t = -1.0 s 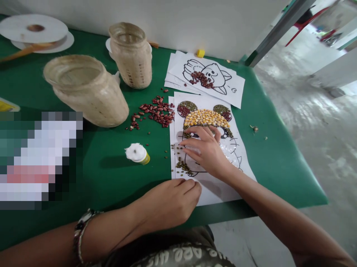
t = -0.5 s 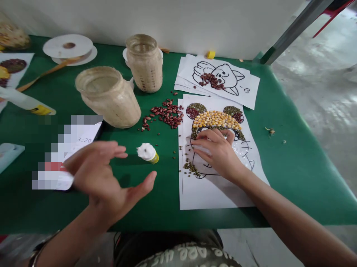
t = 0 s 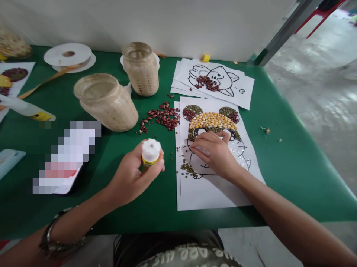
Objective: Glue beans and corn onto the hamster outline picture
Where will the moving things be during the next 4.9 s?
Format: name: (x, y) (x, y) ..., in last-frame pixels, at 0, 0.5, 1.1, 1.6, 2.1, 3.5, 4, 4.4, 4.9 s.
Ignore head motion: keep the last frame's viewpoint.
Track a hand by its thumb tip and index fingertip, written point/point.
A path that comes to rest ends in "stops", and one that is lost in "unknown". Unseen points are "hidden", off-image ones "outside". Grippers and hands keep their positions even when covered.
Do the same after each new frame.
white glue stick with yellow label: (150, 154) (165, 147) (170, 149) (165, 146) (166, 147) (170, 152) stops
left hand: (162, 158)/(161, 160) (175, 153)/(171, 156) (181, 155)/(176, 158) (177, 152)/(172, 154) (176, 153)/(173, 155) (176, 157)/(174, 158) (176, 157)/(176, 158) stops
right hand: (193, 148)/(192, 150) (178, 135)/(175, 138) (186, 131)/(184, 130) (183, 143)/(183, 144) (184, 142)/(177, 143) (180, 146)/(171, 142) (179, 147)/(175, 145) (179, 148)/(172, 144) (178, 150)/(169, 144)

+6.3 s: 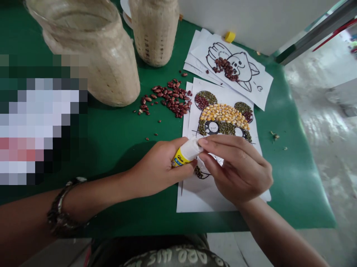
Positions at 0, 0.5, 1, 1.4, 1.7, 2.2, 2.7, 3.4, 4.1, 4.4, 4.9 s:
small green mung bean: (199, 143) (198, 145) (199, 147) (199, 148) (200, 148) (201, 149) (202, 148) (201, 145) (242, 125) (229, 132) (211, 134)
left hand: (190, 162)/(191, 163) (193, 164)/(191, 165) (193, 165)/(190, 165) (193, 165)/(190, 165) (193, 166)/(191, 166) (194, 166)/(192, 166) (192, 161)/(188, 163) stops
right hand: (200, 153)/(197, 148) (198, 155)/(198, 152) (198, 154)/(199, 152) (199, 154)/(198, 153) (199, 155)/(199, 152) (199, 154)/(201, 153) (208, 151)/(200, 147) (202, 156)/(201, 152) (240, 130)/(241, 128) (231, 134)/(228, 134) (215, 135)/(211, 136)

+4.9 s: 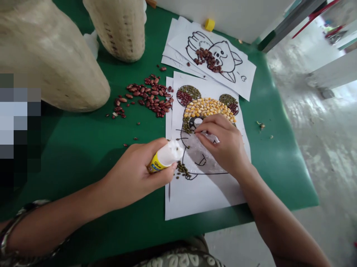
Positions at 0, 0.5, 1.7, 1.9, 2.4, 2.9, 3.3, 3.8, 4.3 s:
white glue stick with yellow label: (166, 156) (167, 156) (165, 157) (165, 156) (163, 156) (161, 167) (160, 168) (149, 145) (150, 143)
small dark red bean: (209, 133) (209, 133) (209, 133) (209, 133) (211, 133) (169, 96) hidden hidden hidden
left hand: (171, 160)/(165, 168) (170, 162)/(162, 170) (171, 162)/(162, 170) (171, 161)/(164, 169) (171, 161)/(164, 169) (169, 173)/(156, 183) (169, 174)/(155, 184) (164, 158)/(157, 162) (164, 155)/(157, 159)
right hand: (199, 133)/(195, 134) (196, 132)/(192, 133) (198, 131)/(193, 133) (219, 127)/(210, 127) (215, 135)/(209, 135) (176, 98)/(168, 97) (163, 91)/(163, 89) (192, 143)/(188, 142) (181, 162)/(172, 163)

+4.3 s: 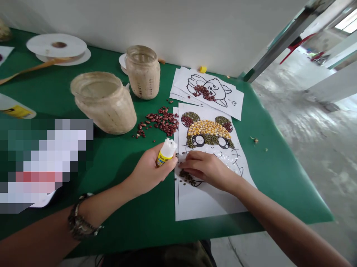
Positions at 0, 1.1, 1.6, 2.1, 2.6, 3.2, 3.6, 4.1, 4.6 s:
white glue stick with yellow label: (166, 152) (175, 164) (176, 165) (176, 168) (175, 162) stops
left hand: (175, 160)/(171, 162) (184, 171)/(181, 173) (183, 173)/(181, 174) (184, 175)/(183, 176) (183, 171)/(183, 171) (186, 172)/(182, 175) (182, 169)/(182, 170) (180, 167)/(178, 169) (179, 167)/(177, 170)
right hand: (186, 168)/(180, 170) (191, 163)/(182, 154) (187, 162)/(183, 160) (186, 164)/(184, 164) (188, 162)/(188, 154) (190, 160)/(184, 158) (187, 161)/(184, 148) (185, 162)/(182, 157) (188, 161)/(182, 159)

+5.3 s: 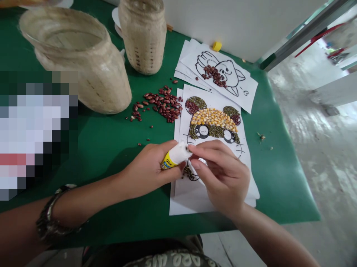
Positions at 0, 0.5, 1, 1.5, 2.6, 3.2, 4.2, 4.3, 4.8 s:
small green mung bean: (187, 148) (187, 149) (186, 148) (194, 138) hidden hidden hidden hidden hidden
left hand: (180, 163)/(181, 165) (179, 161)/(179, 165) (179, 161)/(179, 163) (180, 161)/(176, 165) (180, 155)/(174, 163) stops
right hand: (191, 160)/(186, 149) (191, 159)/(186, 149) (193, 159)/(188, 150) (208, 150)/(195, 135) (191, 170)/(189, 139) (191, 170)/(188, 143) (204, 158)/(190, 144) (204, 155)/(191, 146) (198, 143)/(189, 145)

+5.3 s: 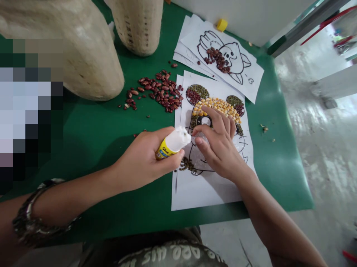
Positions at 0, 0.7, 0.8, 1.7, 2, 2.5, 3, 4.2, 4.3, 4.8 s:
white glue stick with yellow label: (173, 142) (170, 133) (172, 132) (186, 128) (183, 125) (174, 115) (173, 114) (170, 115) stops
right hand: (195, 139)/(193, 138) (187, 143)/(190, 132) (187, 144)/(190, 132) (195, 146)/(195, 135) (216, 135)/(211, 138) (208, 138)/(204, 144) (211, 137)/(205, 141) (209, 140)/(204, 144) (213, 136)/(213, 141) (219, 136)/(227, 156)

